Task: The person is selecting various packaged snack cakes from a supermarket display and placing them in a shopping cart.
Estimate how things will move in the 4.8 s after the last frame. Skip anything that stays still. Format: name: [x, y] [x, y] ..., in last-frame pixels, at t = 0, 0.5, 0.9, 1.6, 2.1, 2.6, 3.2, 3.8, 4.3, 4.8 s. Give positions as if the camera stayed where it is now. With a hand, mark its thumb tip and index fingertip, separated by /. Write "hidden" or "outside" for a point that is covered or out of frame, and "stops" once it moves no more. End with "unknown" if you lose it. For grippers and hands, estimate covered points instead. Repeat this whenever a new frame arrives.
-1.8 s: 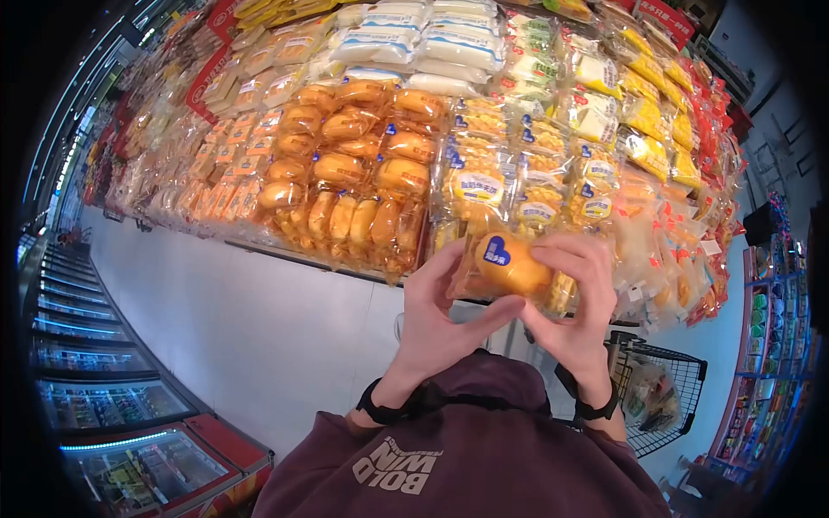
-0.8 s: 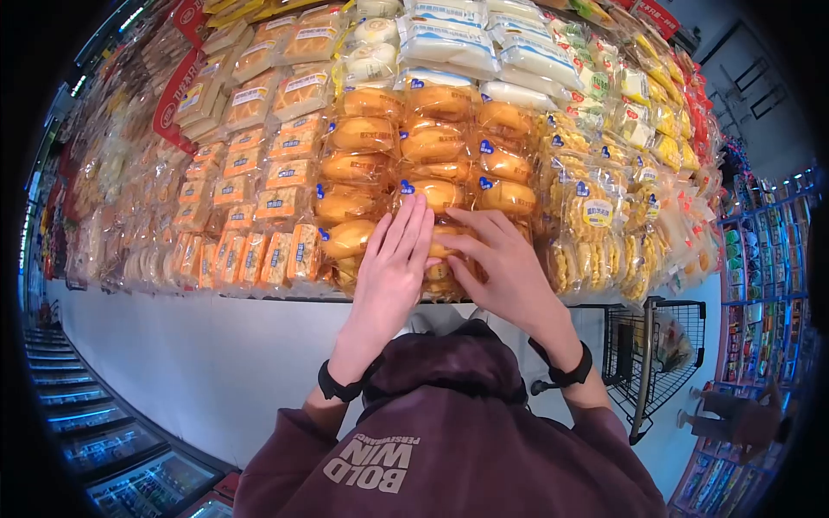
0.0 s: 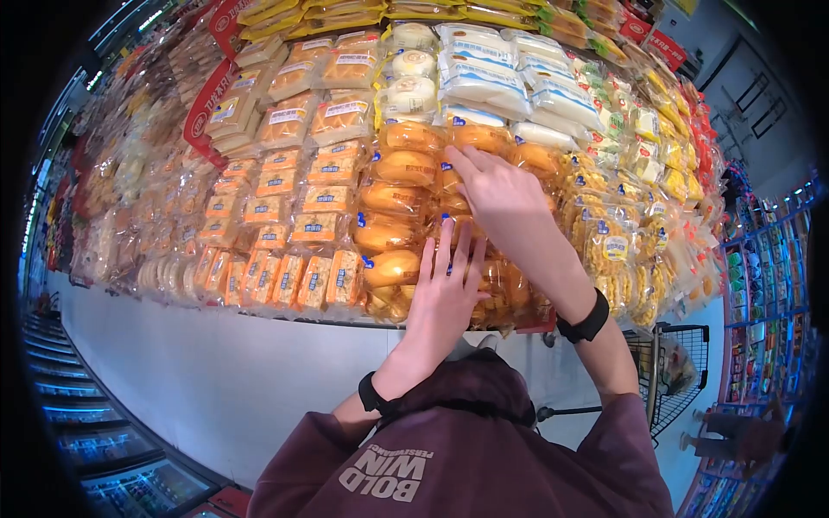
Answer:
golden bun in clear wrapper with blue heart: [464, 238] [464, 269] [473, 276] stops
black wire shopping cart: [667, 376] [667, 376] [667, 376] [667, 376] [671, 380] [671, 376] [680, 366] [680, 363] stops
left hand: [488, 294]/[477, 240] [479, 296]/[478, 255] [524, 353]/[538, 306] [652, 390]/[667, 378] [657, 388]/[650, 373] [657, 390]/[657, 375] [677, 367]/[669, 362] stops
right hand: [468, 189]/[458, 154] [429, 193]/[417, 153] [489, 383]/[475, 359] [665, 393]/[683, 375] [660, 401]/[663, 396] [683, 390]/[677, 395] [642, 362]/[645, 357] [636, 359]/[639, 355] [637, 350]/[646, 351] [642, 340]/[640, 347]

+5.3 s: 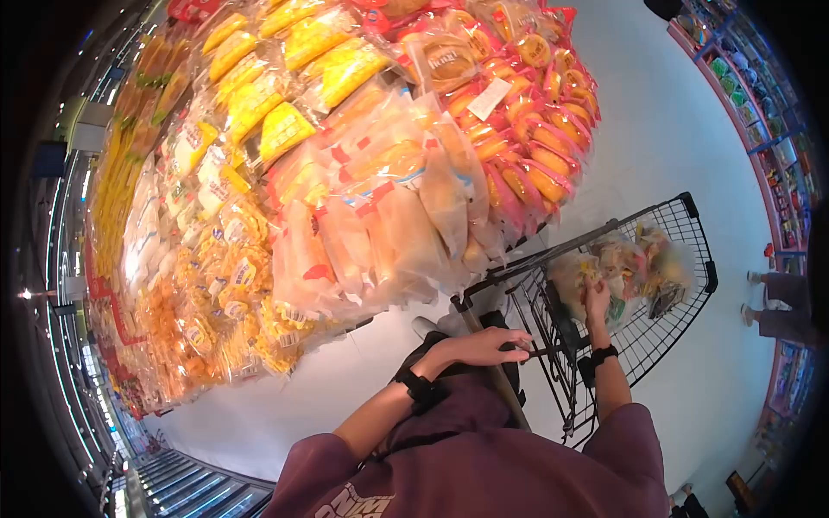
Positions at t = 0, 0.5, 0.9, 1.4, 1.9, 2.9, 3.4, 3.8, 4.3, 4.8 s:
green and white layer cake packet: [592, 275] [475, 376] [235, 384] [207, 392] [200, 388] [202, 410] [198, 395] [199, 397] [214, 400] [200, 398]
left hand: [526, 358]/[534, 340] [346, 423]/[320, 368] [198, 388]/[206, 367] [177, 391]/[192, 381] [172, 401]/[179, 393] [198, 420]/[183, 419] [180, 399]/[186, 394] [184, 400]/[187, 392] [214, 410]/[194, 392] [197, 403]/[191, 394]
right hand: [587, 278]/[589, 282] [481, 415]/[493, 393] [223, 378]/[235, 386] [193, 396]/[208, 406] [191, 381]/[205, 393] [214, 420]/[182, 415] [184, 400]/[180, 379] [186, 411]/[177, 383] [215, 414]/[198, 397] [205, 416]/[177, 399]

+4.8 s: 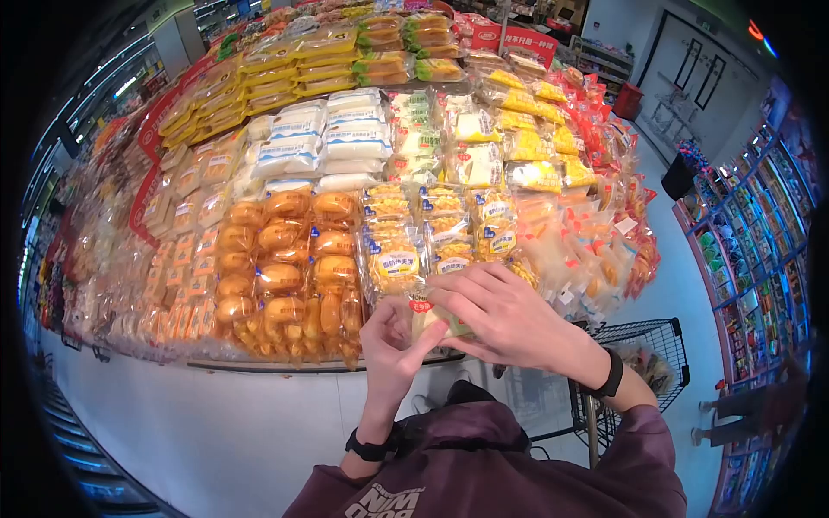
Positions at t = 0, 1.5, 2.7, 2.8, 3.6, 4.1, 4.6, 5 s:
green and white layer cake packet: [440, 320] [406, 98] [413, 94] stops
black wire shopping cart: [635, 369] [635, 369] [635, 369] [635, 369] [640, 373] [659, 362] [630, 358] [630, 358]
left hand: [441, 322]/[423, 310] [355, 290]/[351, 282] [438, 376]/[444, 370] [464, 391]/[472, 384] [600, 404]/[603, 398] [571, 367]/[581, 345] [491, 322]/[490, 292] [496, 316]/[489, 288]
right hand: [450, 341]/[436, 297] [399, 106]/[395, 87] [552, 265]/[549, 253] [592, 297]/[592, 293] [574, 407]/[579, 397] [587, 392]/[599, 375] [500, 334]/[499, 296] [490, 325]/[496, 284]

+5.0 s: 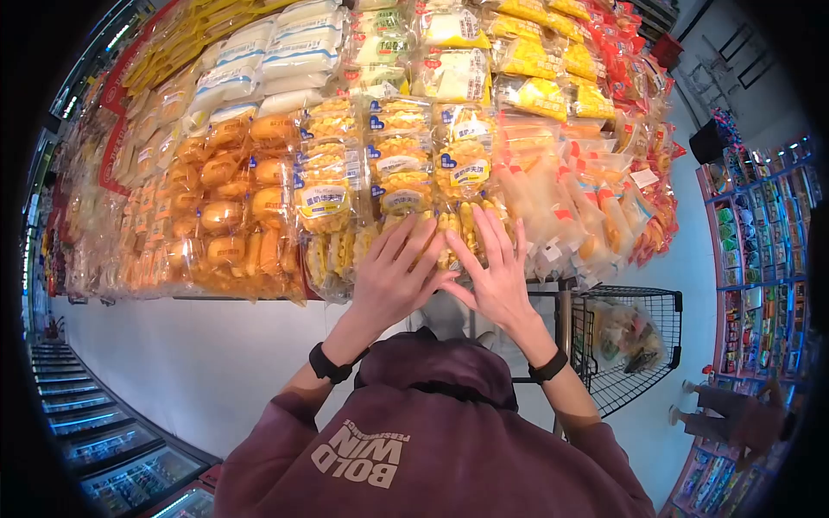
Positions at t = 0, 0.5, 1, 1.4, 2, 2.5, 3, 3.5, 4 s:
left hand: [448, 270]/[440, 236] [440, 285]/[428, 240] [383, 258]/[331, 188] [378, 258]/[337, 192] [363, 274]/[331, 202] [365, 216]/[349, 131] [364, 217]/[350, 133] [367, 217]/[349, 134] [362, 215]/[345, 138]
right hand: [443, 279]/[451, 231] [434, 277]/[447, 230] [434, 182]/[429, 121] [436, 161]/[440, 106] [389, 286]/[391, 204] [406, 186]/[384, 121] [422, 105]/[410, 52] [431, 83]/[412, 37] [391, 98]/[386, 39]

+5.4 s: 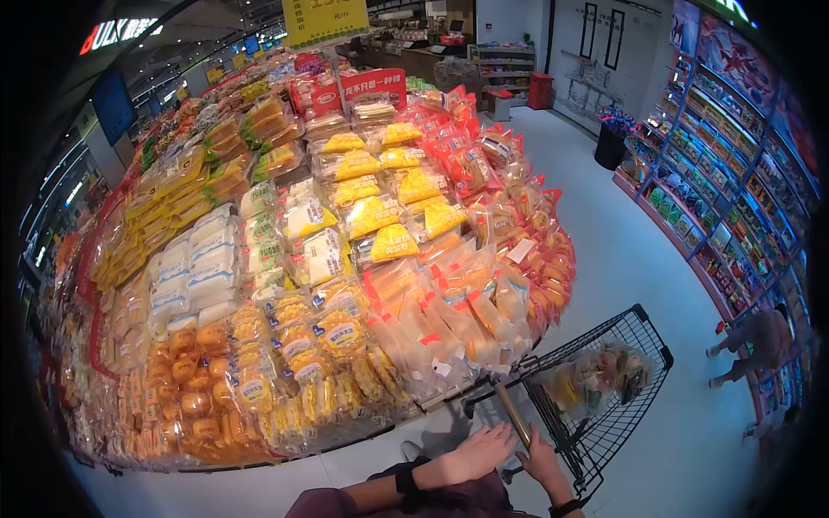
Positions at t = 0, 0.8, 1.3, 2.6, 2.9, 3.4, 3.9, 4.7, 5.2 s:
hand-torn bread packet with blue stripe: hidden hidden [434, 98] [434, 98] [434, 98] [434, 98] [424, 101] [413, 97] [387, 261]
black wire shopping cart: [593, 395] [593, 386] [597, 377] [581, 368] stops
left hand: [490, 458]/[509, 437] [556, 413]/[549, 412] [531, 428]/[537, 417] [452, 321]/[460, 305] [453, 318]/[464, 301] [420, 313]/[426, 296] [398, 304]/[402, 287] [340, 281]/[335, 273] [368, 270]/[377, 262]
right hand: [517, 455]/[529, 433] [516, 449]/[515, 449] [552, 392]/[564, 401] [498, 142]/[482, 124] [489, 153]/[471, 133] [451, 109]/[451, 89] [431, 107]/[433, 94] [419, 94]/[421, 85] [402, 288]/[395, 269]

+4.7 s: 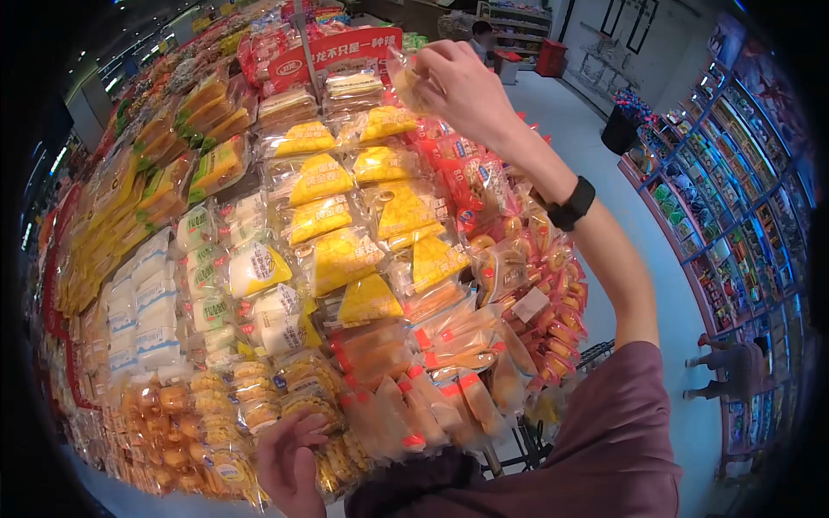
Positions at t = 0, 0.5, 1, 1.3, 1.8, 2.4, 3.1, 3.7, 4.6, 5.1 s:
hand-torn bread packet with blue stripe: [409, 80] [362, 372] [337, 382] [332, 398] [547, 160] [523, 164] [515, 156] [522, 171] [522, 171] hidden
left hand: [300, 446]/[291, 412] [334, 410]/[346, 379] [328, 403]/[329, 378] [333, 418]/[319, 388] [315, 434]/[313, 392] [324, 419]/[324, 391] [302, 430]/[296, 400] [290, 465]/[311, 452] outside outside
right hand: [420, 84]/[425, 69] [381, 457]/[371, 443] [387, 405]/[369, 344] [370, 425]/[350, 362] [557, 170]/[566, 149] [523, 163]/[551, 137] [502, 167]/[503, 144] [567, 158]/[560, 149] outside outside

